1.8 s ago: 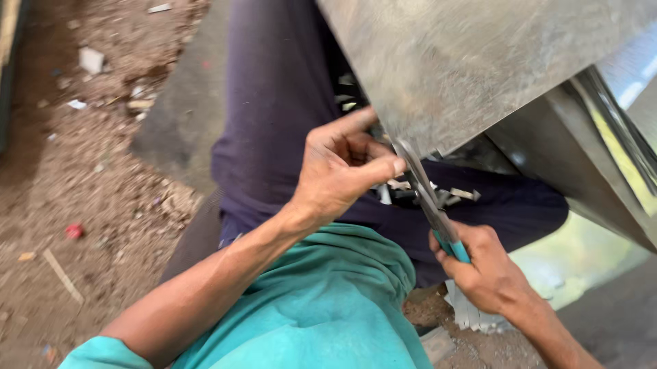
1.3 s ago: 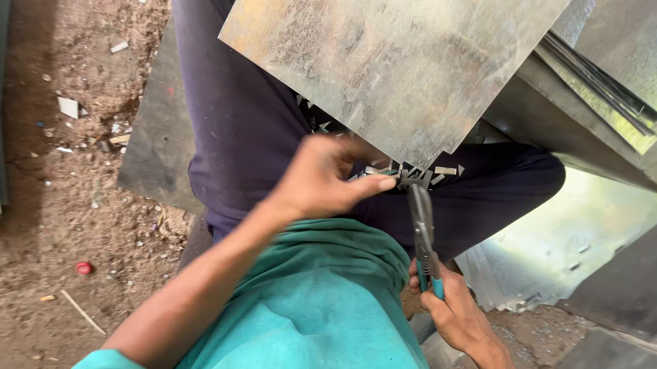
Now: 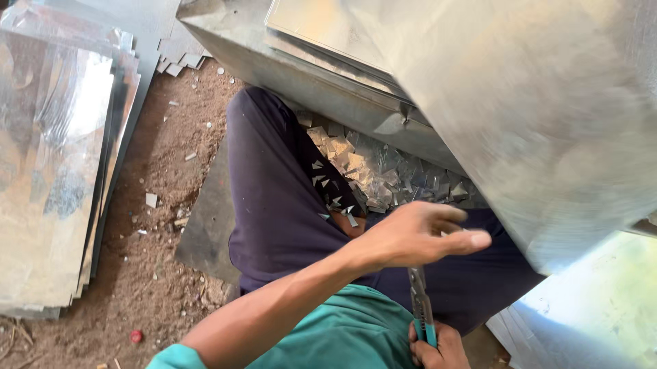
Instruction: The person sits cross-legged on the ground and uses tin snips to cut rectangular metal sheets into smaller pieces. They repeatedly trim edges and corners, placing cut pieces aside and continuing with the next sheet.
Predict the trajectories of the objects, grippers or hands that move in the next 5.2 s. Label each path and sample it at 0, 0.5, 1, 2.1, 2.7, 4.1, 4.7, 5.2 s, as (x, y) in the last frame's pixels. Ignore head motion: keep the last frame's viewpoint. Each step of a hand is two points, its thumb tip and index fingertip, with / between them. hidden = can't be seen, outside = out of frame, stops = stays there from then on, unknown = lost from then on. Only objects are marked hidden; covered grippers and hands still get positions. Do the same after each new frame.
tin snips with teal handles: (421, 305) (409, 268) (405, 249) (427, 313) (427, 254) (462, 276) (404, 255) (403, 253)
rectangular galvanized metal sheet: (534, 103) (500, 139) (475, 142) (454, 138) (481, 140) (436, 121) (437, 127) (424, 129)
left hand: (465, 237)/(451, 218) (353, 178)/(356, 161) (348, 207)/(338, 185) (317, 124)/(326, 145) (392, 195)/(398, 185) (499, 209)/(497, 206) (375, 207)/(374, 157) (368, 210)/(378, 165)
right hand: (421, 340)/(421, 336) (420, 326)/(403, 300) (429, 302)/(408, 278) (429, 358)/(428, 357) (433, 310)/(419, 290) (427, 315)/(418, 303) (417, 318)/(393, 273) (408, 301)/(404, 297)

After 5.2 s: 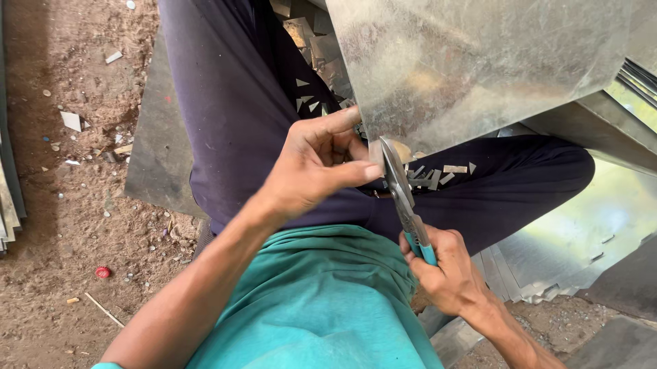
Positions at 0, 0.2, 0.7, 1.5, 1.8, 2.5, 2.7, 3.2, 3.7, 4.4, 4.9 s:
tin snips with teal handles: (407, 205) (411, 203) (445, 226) (454, 230) (444, 235) (430, 216) (422, 222) (430, 235) (382, 186) (392, 192) (430, 211)
rectangular galvanized metal sheet: (472, 56) (480, 55) outside outside outside outside outside stops
rectangular galvanized metal sheet: outside outside outside outside outside outside outside (500, 3) (480, 17) (482, 36) (413, 59)
left hand: (380, 171)/(389, 107) (375, 157)/(371, 121) (490, 158)/(482, 155) (494, 158)/(483, 151) (428, 76)/(418, 92) outside (78, 4)/outside (315, 96)/(300, 78) (341, 134)/(343, 99) (339, 50)/(340, 100) (455, 141)/(448, 115)
right hand: (414, 259)/(407, 251) (422, 265)/(415, 253) (412, 269)/(408, 239) (461, 268)/(472, 258) (424, 274)/(422, 263) (412, 259)/(411, 252) (410, 268)/(410, 259) (408, 279)/(402, 267) (379, 255)/(365, 226) (403, 238)/(400, 233) (394, 267)/(395, 219)

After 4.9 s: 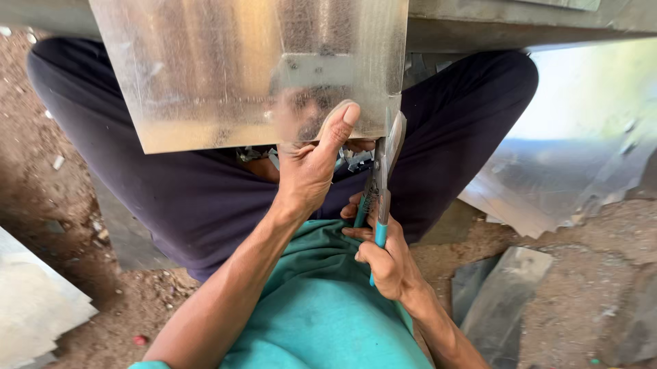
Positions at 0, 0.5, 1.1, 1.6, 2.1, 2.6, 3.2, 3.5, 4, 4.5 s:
tin snips with teal handles: (381, 184) (379, 181) (384, 198) (377, 188) (393, 201) (398, 176) (363, 207) (294, 188) (357, 174) (335, 207)
rectangular galvanized metal sheet: (262, 67) (260, 70) (214, 59) (270, 55) (290, 61) (308, 68) (192, 73) (158, 61) (223, 52) (270, 64)
left hand: (350, 117)/(335, 94) (352, 125)/(342, 105) (340, 125)/(331, 123) (318, 128)/(324, 118) (363, 126)/(369, 115) (396, 125)/(395, 110) (197, 142)/(197, 132) (188, 198)/(147, 146) (246, 185)/(231, 137) (190, 153)/(189, 137)
right hand: (366, 254)/(354, 207) (362, 239)/(353, 219) (375, 247)/(372, 243) (375, 237)/(367, 231) (379, 245)/(368, 228) (375, 237)/(365, 221) (381, 268)/(360, 239) (332, 242)/(304, 212) (389, 224)/(382, 210) (353, 261)/(334, 238)

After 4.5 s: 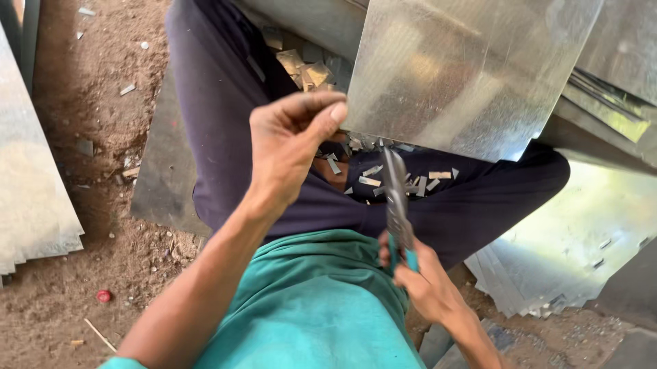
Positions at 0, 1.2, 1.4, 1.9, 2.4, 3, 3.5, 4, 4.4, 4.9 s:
tin snips with teal handles: (399, 215) (418, 226) (411, 218) (405, 178) (416, 171) (415, 221) (398, 187) (423, 201) (453, 215) (448, 201)
rectangular galvanized metal sheet: (472, 67) outside outside (425, 16) (426, 16) (452, 35) (476, 61) (508, 74) (425, 41) (410, 37)
left hand: (342, 107)/(342, 94) (377, 73)/(375, 62) (339, 47)/(340, 33) (319, 142)/(316, 121) (321, 113)/(306, 101) (415, 105)/(411, 111) (367, 115)/(368, 108) (417, 27)/(399, 72) (498, 145)/(494, 142) (507, 132)/(501, 127)
right hand: (399, 270)/(383, 242) (408, 267)/(402, 263) (411, 264)/(403, 258) (429, 233)/(402, 201) (465, 212)/(463, 208) (415, 265)/(406, 259) (404, 240)/(393, 223) (432, 247)/(422, 237) (420, 260)/(416, 237) (413, 242)/(403, 225)

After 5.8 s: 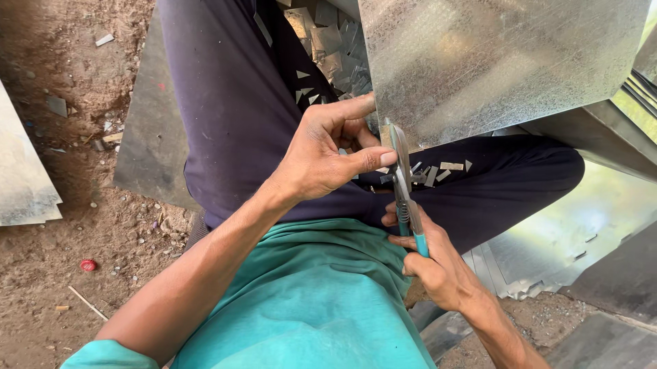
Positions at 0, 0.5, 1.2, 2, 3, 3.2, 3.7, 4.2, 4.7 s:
tin snips with teal handles: (406, 192) (406, 207) (466, 235) (445, 248) (441, 200) (446, 203) (421, 217) (400, 223) (371, 192)
rectangular galvanized metal sheet: (498, 56) (488, 64) (499, 53) (492, 43) outside outside (31, 118) stops
rectangular galvanized metal sheet: outside outside outside outside outside outside outside outside (458, 26)
left hand: (391, 161)/(394, 96) (384, 137)/(380, 116) (531, 194)/(524, 195) (504, 202)/(491, 192) outside (56, 180)/(0, 137) outside (313, 55)/(305, 43) (278, 169)/(281, 148)
right hand: (410, 262)/(389, 208) (408, 266)/(405, 256) (429, 268)/(433, 235) (429, 277)/(429, 269) (412, 236)/(412, 229) (412, 240)/(412, 232) (408, 253)/(403, 245) (400, 272)/(391, 266) (400, 249)/(374, 219)

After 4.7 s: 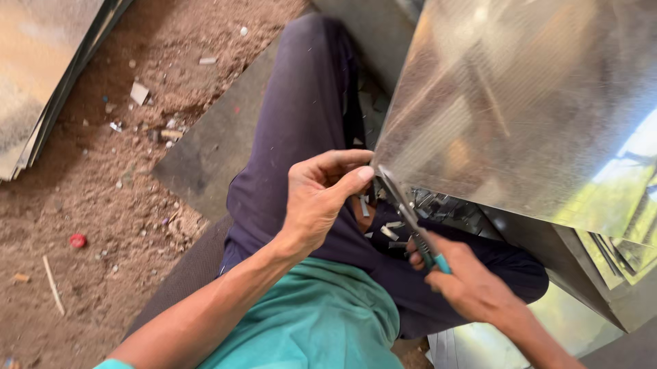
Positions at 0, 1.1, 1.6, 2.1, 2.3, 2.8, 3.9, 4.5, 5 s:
tin snips with teal handles: (414, 223) (433, 268) (438, 228) (469, 271) (470, 282) (471, 271) (454, 229) (455, 278) (472, 278)
rectangular galvanized metal sheet: (524, 108) (530, 132) (547, 148) (531, 153) (482, 96) (496, 119) (535, 131) (523, 142) (517, 128)
left hand: (362, 172)/(365, 160) (470, 169)/(466, 178) (438, 160)/(436, 168) (496, 139)/(466, 154) (519, 206)/(514, 204) (550, 224)/(543, 218) (446, 189)/(455, 139) (471, 175)/(463, 171) (542, 247)/(537, 242)
right hand: (431, 278)/(410, 249) (424, 314)/(414, 294) (434, 275)/(427, 259) (452, 315)/(442, 287) (431, 309)/(429, 285) (436, 296)/(430, 283) (460, 283)/(440, 244) (434, 310)/(426, 305) (436, 295)/(440, 268)

